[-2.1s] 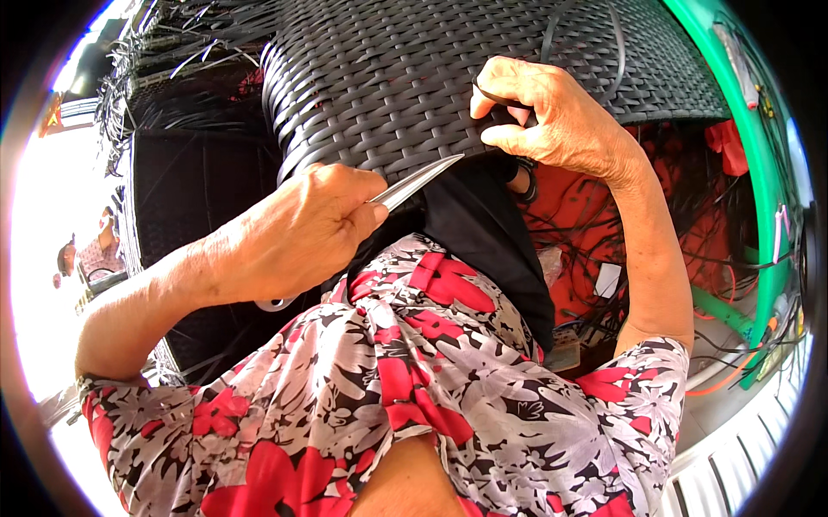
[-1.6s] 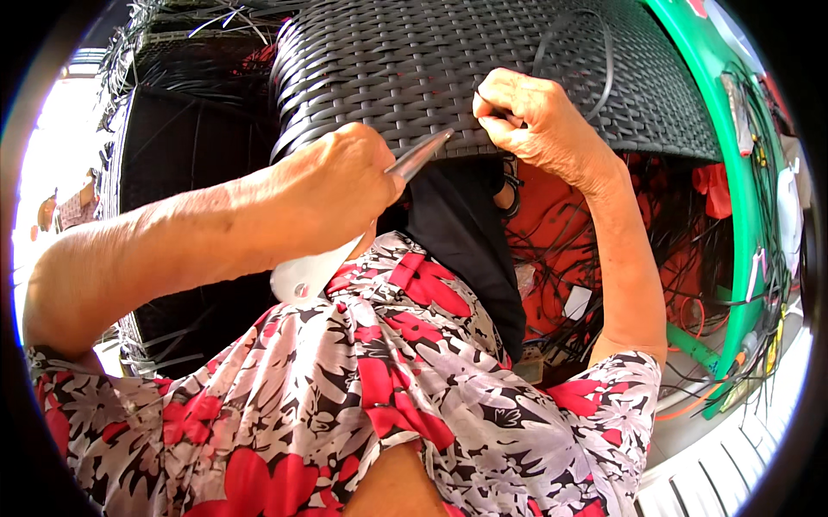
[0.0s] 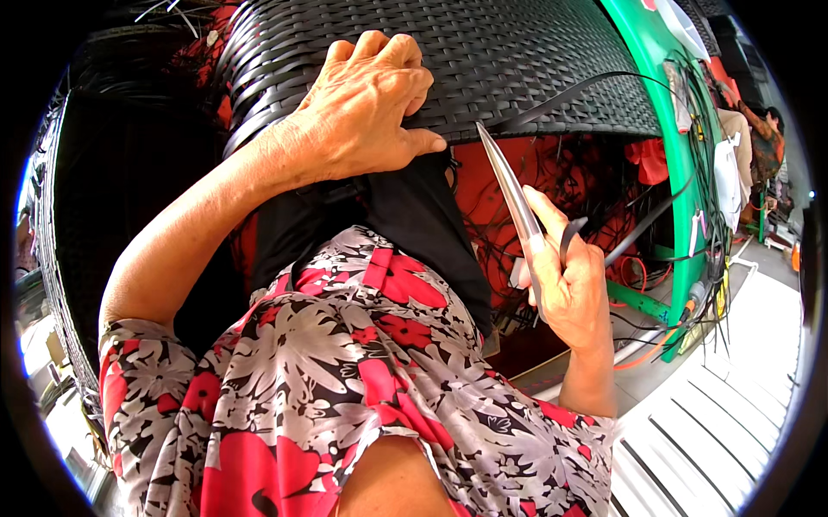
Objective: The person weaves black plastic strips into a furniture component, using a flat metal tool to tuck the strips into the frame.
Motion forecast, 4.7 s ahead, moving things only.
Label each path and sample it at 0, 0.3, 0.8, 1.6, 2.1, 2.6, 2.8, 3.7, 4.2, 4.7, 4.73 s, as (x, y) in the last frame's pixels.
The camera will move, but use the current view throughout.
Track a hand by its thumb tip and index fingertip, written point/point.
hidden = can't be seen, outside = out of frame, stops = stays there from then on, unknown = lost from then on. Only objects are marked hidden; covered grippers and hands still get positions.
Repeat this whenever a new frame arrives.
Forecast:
flat pointed metal weaving tool: (524, 220) (526, 224) (536, 220) (437, 222) (379, 208) (334, 168) (322, 170) (353, 174) (342, 161) (352, 161) (349, 160)
black plastic weaving strip: (683, 123) (675, 111) (675, 97) (664, 136) (648, 190) (575, 70) (551, 58) (513, 33) (519, 43) stops
left hand: (421, 134)/(402, 103) (418, 120)/(400, 103) (405, 101)/(398, 95) (423, 213)/(394, 224) (379, 204)/(391, 212) (333, 169)/(355, 139) (315, 178)/(350, 140) (356, 159)/(372, 138) stops
right hand: (539, 241)/(530, 192) (538, 234)/(514, 188) (553, 230)/(513, 188) (437, 220)/(459, 167) (400, 184)/(404, 146) (448, 113)/(453, 109) (442, 106)/(451, 103) (426, 102)/(432, 97) (440, 101)/(443, 98) (431, 100)/(439, 99) (430, 100)/(440, 99)

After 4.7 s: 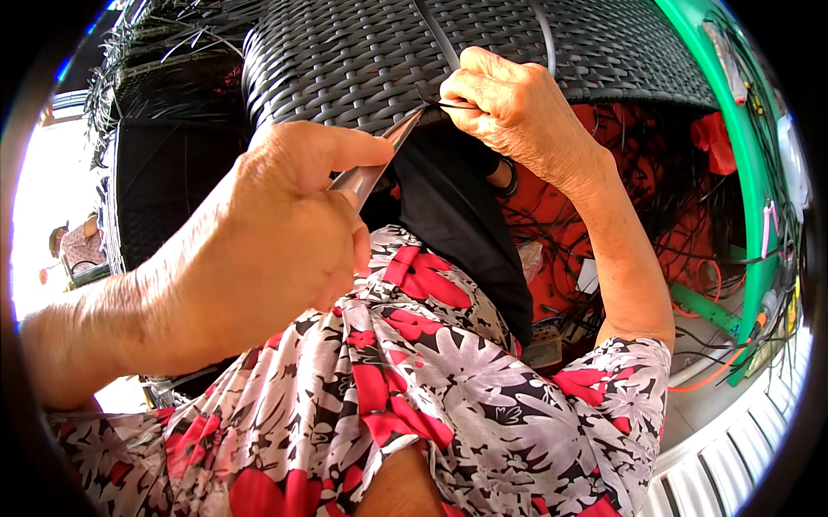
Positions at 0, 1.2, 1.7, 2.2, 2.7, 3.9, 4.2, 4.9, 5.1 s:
flat pointed metal weaving tool: (351, 191) (335, 136) (321, 171) (332, 184) (334, 182) (331, 177) (330, 180) stops
black plastic weaving strip: (540, 16) (663, 64) (587, 76) (597, 229) (606, 263) (510, 303) (483, 285) (484, 299) (469, 284)
left hand: (345, 191)/(376, 159) (318, 137)/(344, 138) (312, 174)/(350, 149) (315, 188)/(361, 157) (317, 184)/(365, 153) (313, 174)/(350, 151) (315, 178)/(352, 157) (315, 171)/(348, 150) (312, 174)/(342, 152)
right hand: (454, 102)/(464, 101) (530, 115)/(548, 140) (501, 139)/(521, 149) (509, 145)/(526, 162) (520, 145)/(536, 159) (507, 139)/(536, 143) (498, 134)/(525, 137) (511, 142)/(527, 142) (498, 142)/(517, 144)

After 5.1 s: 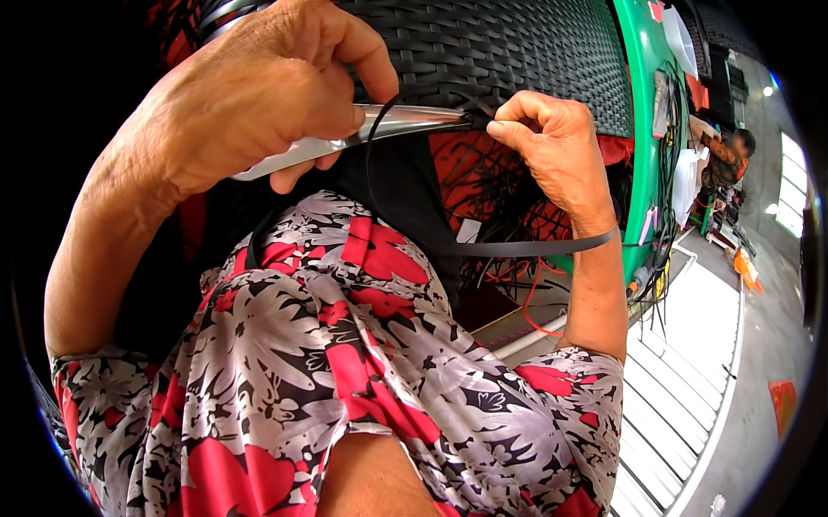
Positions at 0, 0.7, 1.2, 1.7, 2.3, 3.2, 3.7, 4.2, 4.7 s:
flat pointed metal weaving tool: (356, 128) (383, 126) (384, 116) (387, 122) (375, 120) (299, 186) (339, 178) (339, 186) (371, 187)
black plastic weaving strip: (440, 247) (509, 278) (497, 207) (475, 194) (519, 206) (510, 136) (507, 136) stops
left hand: (358, 114)/(378, 95) (363, 119)/(437, 97) (373, 106)/(426, 72) (385, 113)/(420, 77) (357, 124)/(394, 86) (267, 202)/(300, 156) (304, 175)/(343, 152) (299, 174)/(346, 136) (342, 171)/(397, 136)
right hand: (495, 127)/(509, 133) (482, 344)/(468, 335) (501, 116)/(495, 90) (481, 133)/(487, 128) (366, 332)/(381, 294) (536, 107)/(517, 98) (532, 111)/(512, 100) (531, 107)/(511, 96) (526, 112)/(505, 101)

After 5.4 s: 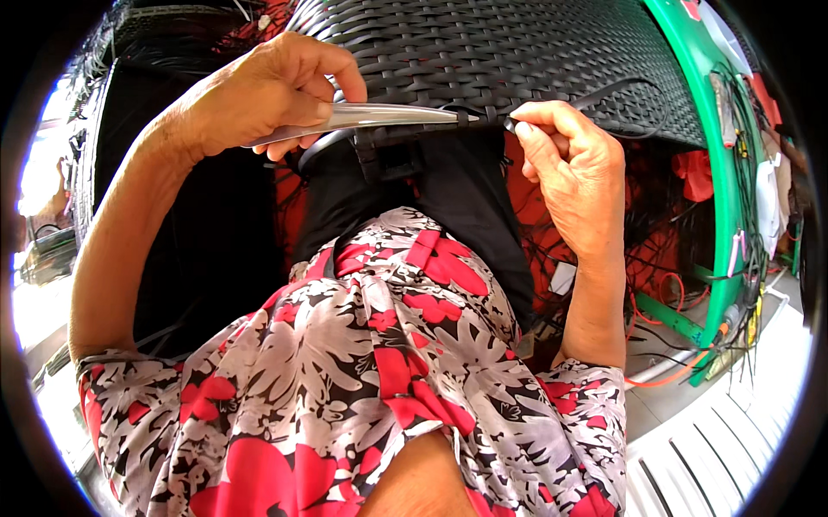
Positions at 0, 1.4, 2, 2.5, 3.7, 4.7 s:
flat pointed metal weaving tool: (349, 116) (352, 141) stops
black plastic weaving strip: (520, 127) (553, 232) (540, 216) (536, 217) (498, 172) (469, 134)
left hand: (332, 116)/(348, 111) (334, 130)/(365, 126) (333, 127)/(362, 121) (336, 133)/(364, 128) (340, 143)/(362, 139) (342, 138)/(350, 150)
right hand: (522, 131)/(519, 123) (492, 120)/(495, 117) (504, 129)/(525, 118) (504, 124)/(519, 131) (473, 126)/(467, 103) (454, 138)/(439, 111)

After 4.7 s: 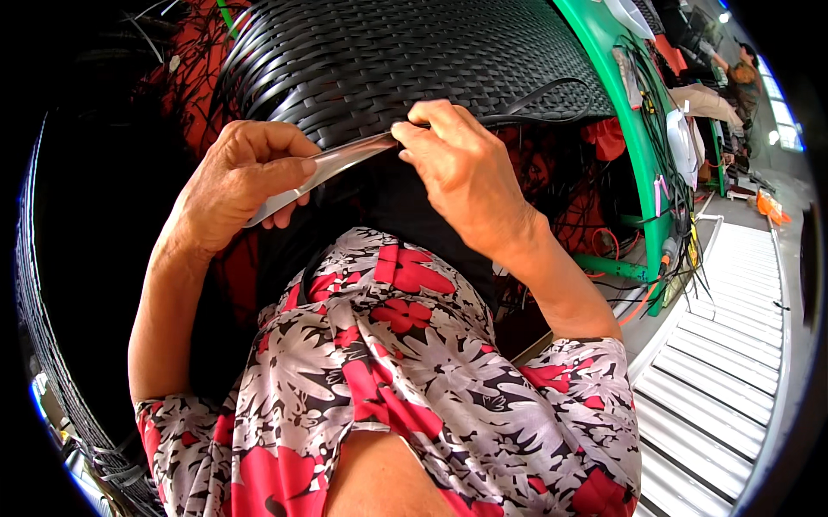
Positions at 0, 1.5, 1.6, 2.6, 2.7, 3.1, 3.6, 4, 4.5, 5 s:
flat pointed metal weaving tool: (322, 165) (248, 192) (251, 198) (270, 205) (269, 206) (280, 193) (274, 160) (289, 165) (289, 169) (283, 172)
black plastic weaving strip: (427, 145) (415, 191) (423, 184) (465, 174) (466, 168) (465, 174) (406, 201) (419, 199) (419, 195) (429, 187)
left hand: (316, 163)/(319, 175) (200, 219)/(214, 215) (203, 223)/(216, 219) (222, 218)/(269, 180) (215, 222)/(266, 176) (252, 191)/(298, 159) (247, 156)/(273, 148) (263, 167)/(288, 155) (255, 176)/(289, 156) (254, 175)/(289, 153)
right hand: (412, 151)/(399, 127) (452, 205)/(466, 208) (466, 197)/(480, 201) (519, 193)/(534, 197) (525, 192)/(539, 195) (531, 186)/(534, 178) (427, 133)/(440, 140) (416, 133)/(441, 143) (423, 127)/(444, 138) (405, 124)/(434, 131)

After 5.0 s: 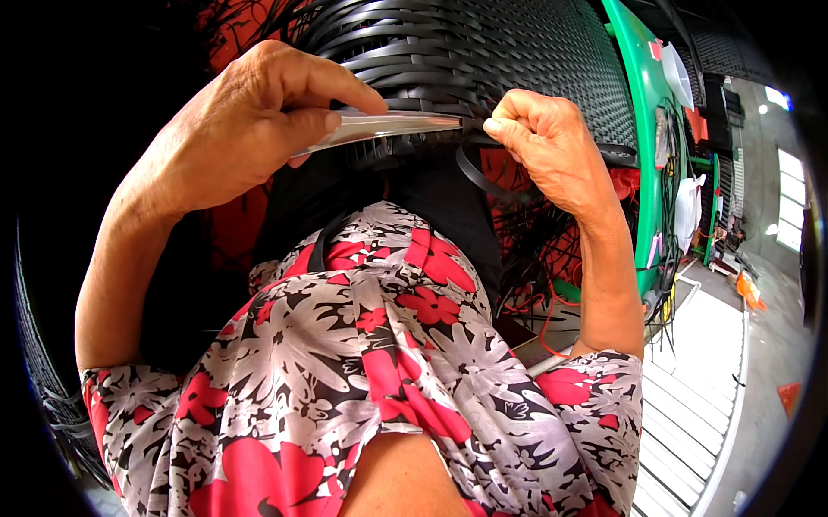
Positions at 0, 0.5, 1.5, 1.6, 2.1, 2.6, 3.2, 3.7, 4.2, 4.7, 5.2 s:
flat pointed metal weaving tool: (366, 127) (361, 119) (348, 121) (346, 121) (258, 131) (296, 137) (322, 148) (354, 144) (349, 140) (333, 138) (344, 144)
black plastic weaving strip: (492, 190) (499, 168) (463, 178) (464, 178) (382, 227) (342, 219) (397, 215) (460, 219) (464, 226) (471, 226) (476, 216)
left hand: (332, 118)/(378, 109) (332, 110)/(361, 101) (337, 112)/(354, 105) (333, 111)/(355, 104) (213, 139)/(234, 129) (256, 142)/(277, 133) (281, 155)/(303, 147) (314, 151)/(342, 143) (316, 142)/(334, 135) (303, 137)/(320, 131) (314, 148)/(323, 162)
right hand: (491, 123)/(512, 139) (502, 122)/(516, 129) (447, 124)/(443, 110) (448, 119)/(448, 108) (308, 381)/(295, 364) (344, 377)/(322, 357) (410, 309)/(385, 287) (480, 127)/(479, 114) (473, 117)/(470, 109) (470, 119)/(471, 119) (439, 119)/(436, 92)

